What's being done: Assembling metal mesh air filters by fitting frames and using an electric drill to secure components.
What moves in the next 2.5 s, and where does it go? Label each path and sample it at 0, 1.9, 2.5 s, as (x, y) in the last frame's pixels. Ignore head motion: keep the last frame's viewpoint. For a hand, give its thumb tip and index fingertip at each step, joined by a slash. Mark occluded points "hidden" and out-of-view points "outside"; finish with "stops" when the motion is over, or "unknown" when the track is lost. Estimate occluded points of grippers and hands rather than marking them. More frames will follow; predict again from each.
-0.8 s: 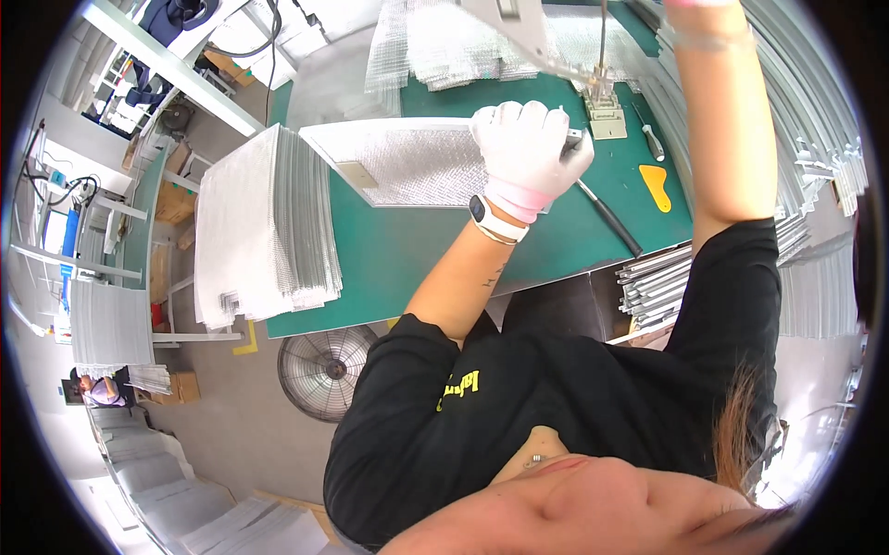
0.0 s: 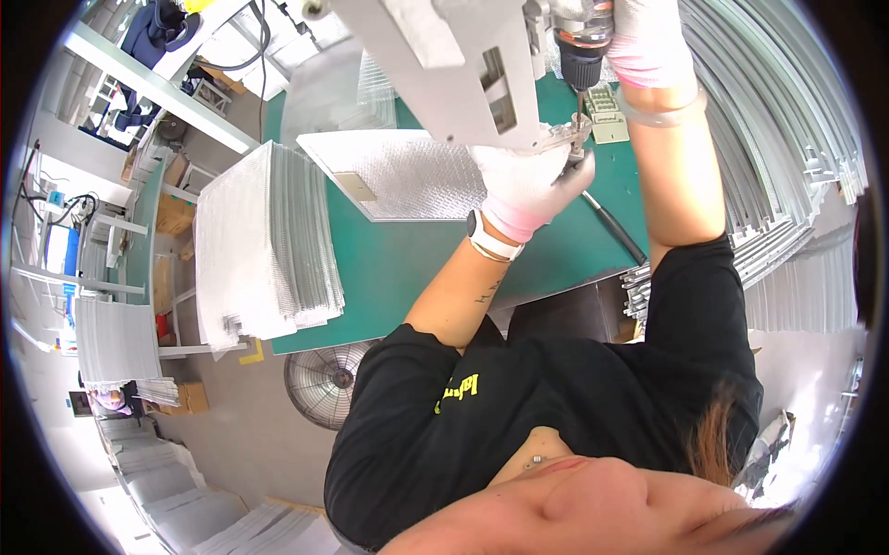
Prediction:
framed metal mesh filter: (417, 175) (491, 290) (560, 336)
electric drill with gray mounted attachment: (556, 49) (595, 107) (519, 220)
left hand: (575, 157)/(572, 147) (435, 256)/(416, 242) (534, 331)/(527, 306)

